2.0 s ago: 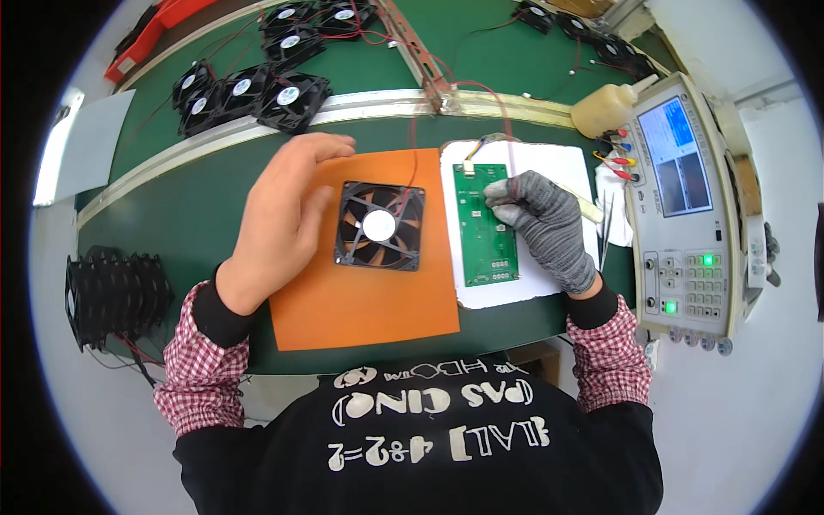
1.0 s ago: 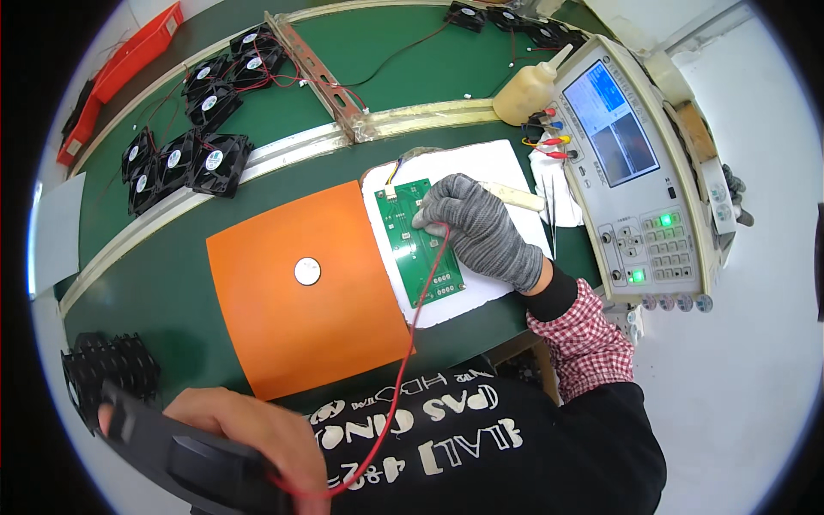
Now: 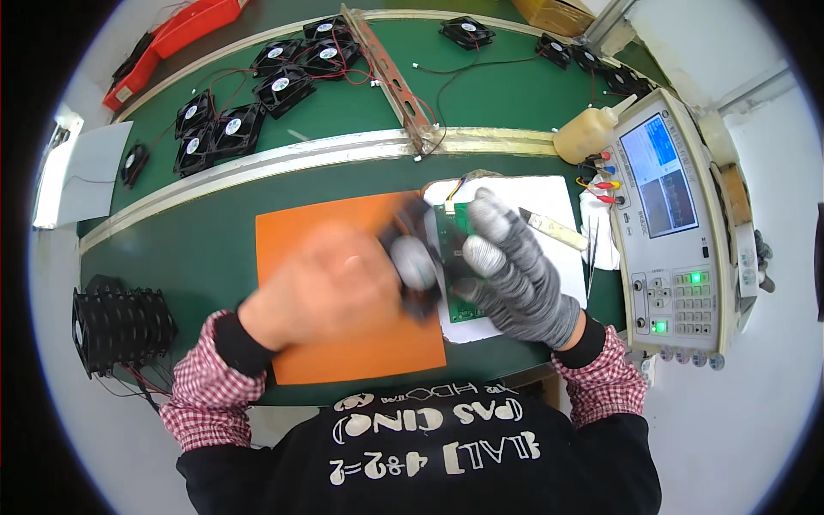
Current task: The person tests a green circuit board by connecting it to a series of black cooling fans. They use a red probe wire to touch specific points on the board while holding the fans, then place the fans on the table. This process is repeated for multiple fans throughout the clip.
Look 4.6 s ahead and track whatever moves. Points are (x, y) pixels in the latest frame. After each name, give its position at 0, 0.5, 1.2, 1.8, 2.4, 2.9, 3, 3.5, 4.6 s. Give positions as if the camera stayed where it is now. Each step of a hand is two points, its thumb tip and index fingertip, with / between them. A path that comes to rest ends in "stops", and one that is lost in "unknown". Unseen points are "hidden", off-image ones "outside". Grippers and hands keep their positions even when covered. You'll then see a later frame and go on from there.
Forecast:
black cooling fan: (415, 260) (333, 233) (343, 474) (509, 282) (483, 27) stops
black cooling fan: (283, 89) (283, 89) (283, 89) (283, 89) (420, 199) (310, 223) (359, 251) (373, 270) (270, 482)
left hand: (366, 285)/(374, 284) (318, 276)/(317, 271) (307, 477)/(344, 422) (454, 276)/(466, 193) (407, 241)/(430, 162) (326, 233)/(298, 168) (377, 269)/(354, 211) (369, 310)/(389, 226) (250, 481)/(347, 424)
right hand: (469, 275)/(459, 237) (484, 243)/(483, 234) (467, 256)/(477, 245) (475, 253)/(482, 242) (461, 295)/(485, 210) (485, 244)/(484, 235) (482, 244)/(480, 235) (480, 249)/(472, 248) (475, 251)/(472, 243)

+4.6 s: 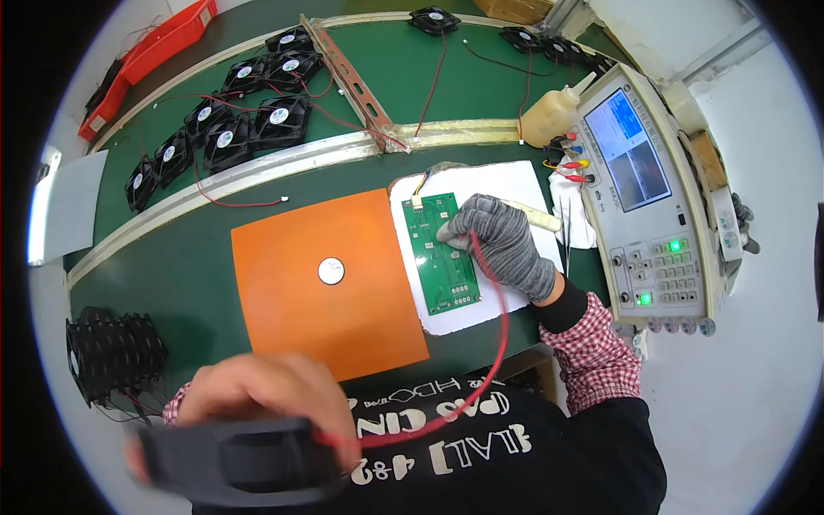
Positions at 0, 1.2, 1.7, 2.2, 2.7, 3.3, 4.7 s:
black cooling fan: (238, 460) (499, 54) stops
black cooling fan: (281, 121) (215, 192) (326, 278) (334, 278) (326, 429) (392, 305) (456, 28)
black cooling fan: (228, 143) (228, 143) (228, 143) (228, 143) (228, 143) (228, 143) (342, 273)
left hand: (234, 474)/(322, 414) (226, 228)/(252, 194) (330, 306)/(315, 226) (351, 322)/(333, 235) (335, 437)/(326, 393) (380, 318)/(351, 194) (344, 319)/(351, 237)
right hand: (447, 244)/(443, 236) (481, 228)/(468, 217) (453, 238)/(446, 221) (462, 246)/(436, 233) (455, 239)/(448, 232) (456, 239)/(451, 232) (451, 246)/(452, 231)

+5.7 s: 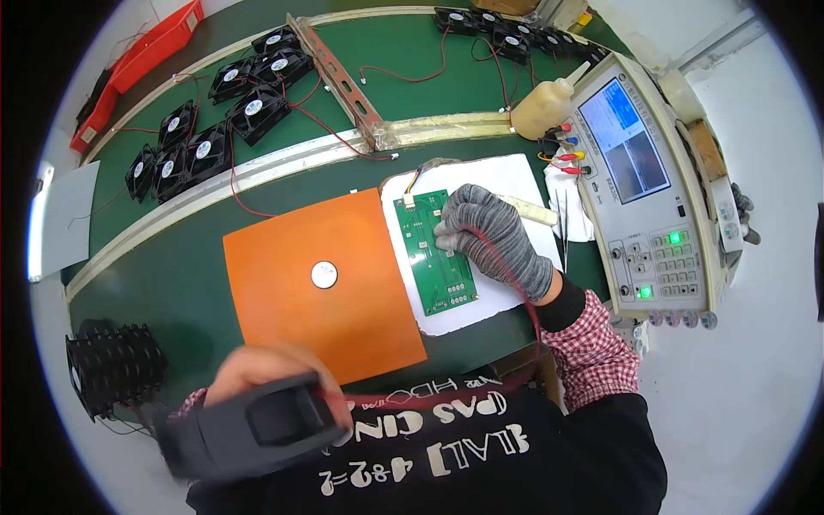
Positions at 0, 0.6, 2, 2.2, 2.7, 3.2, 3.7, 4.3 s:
black cooling fan: (251, 427) (412, 23) stops
black cooling fan: (257, 112) (252, 110) (317, 290) (310, 451) (348, 383) (464, 48) stops
black cooling fan: (206, 152) (206, 152) (206, 152) (206, 152) (206, 152) (270, 115) (209, 214) (319, 268)
left hand: (286, 431)/(289, 381) (280, 117)/(238, 79) (338, 321)/(320, 240) (326, 469)/(298, 445) (375, 396)/(332, 293) (290, 158)/(286, 85) (217, 252)/(243, 214) (336, 306)/(312, 214)
right hand: (439, 246)/(447, 235) (446, 228)/(453, 209) (439, 242)/(444, 229) (442, 244)/(444, 230) (440, 244)/(443, 230) (474, 208)/(482, 183) (459, 241)/(450, 227) (444, 240)/(442, 224)

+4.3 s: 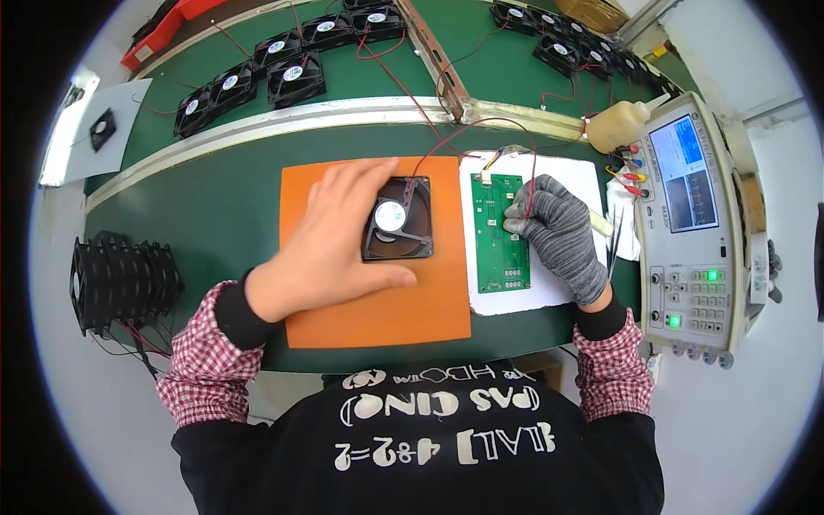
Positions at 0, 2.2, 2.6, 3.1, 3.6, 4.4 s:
black cooling fan: (394, 218) (540, 39) stops
black cooling fan: (295, 79) (399, 222) (405, 230) (377, 335) (505, 94) (509, 23)
black cooling fan: (327, 31) (327, 31) (327, 31) (327, 31) (327, 31) (269, 57)
left hand: (394, 262)/(398, 164) (368, 266)/(370, 241) (407, 281)/(427, 181) (239, 369)/(377, 376) (488, 139)/(505, 45) (286, 105)/(269, 124)

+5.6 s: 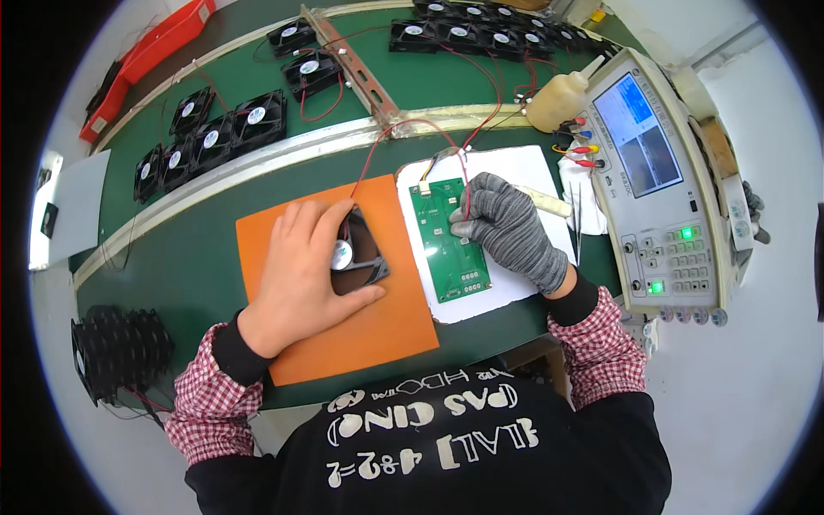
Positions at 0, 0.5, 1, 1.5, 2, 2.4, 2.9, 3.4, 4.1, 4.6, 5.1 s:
black cooling fan: (345, 252) (235, 394) (444, 69) (491, 66) stops
black cooling fan: (312, 72) (312, 72) (312, 72) (415, 108) (255, 141) (330, 242) (164, 163) (340, 265) (337, 261) (248, 392) (442, 60)
left hand: (365, 289)/(350, 202) (207, 411)/(317, 386) (379, 104)/(378, 60) (383, 141)/(385, 55) (280, 166)/(183, 62) (351, 247)/(293, 160) (155, 133)/(152, 142) (371, 304)/(356, 214) (373, 304)/(353, 208) (338, 474)/(330, 294) (409, 111)/(381, 46)
right hand: (457, 232)/(464, 221) (453, 234)/(464, 224) (469, 215)/(476, 205) (458, 257)/(490, 145) (410, 368)/(393, 351) (400, 308)/(386, 233) (463, 292)/(453, 285) (464, 218)/(467, 211) (460, 229)/(471, 215) (459, 229)/(462, 217) (484, 194)/(489, 187)

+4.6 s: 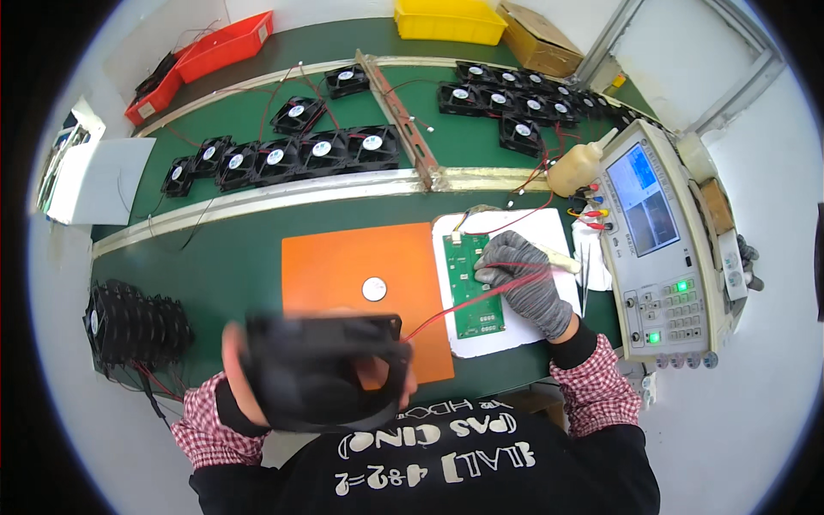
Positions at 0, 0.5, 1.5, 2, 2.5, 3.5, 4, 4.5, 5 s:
black cooling fan: (322, 371) (484, 135) stops
black cooling fan: (372, 147) (372, 147) (383, 287) (386, 291) (322, 375) (441, 120) stops
black cooling fan: (322, 153) (322, 153) (322, 153) (322, 153) (322, 153) (322, 153) (322, 153) (322, 153) (434, 188)
left hand: (362, 469)/(379, 314) (444, 169)/(425, 105) (351, 279)/(394, 265) (396, 328)/(396, 247) (312, 401)/(390, 379) (531, 494)/outside outside (540, 476)/(594, 461) (425, 229)/(456, 186)
right hand: (478, 278)/(482, 268) (504, 248)/(508, 243) (481, 275)/(480, 264) (484, 277)/(474, 269) (479, 279)/(476, 273) (488, 261)/(483, 241) (488, 260)/(482, 244) (489, 261)/(482, 246) (507, 254)/(513, 224)

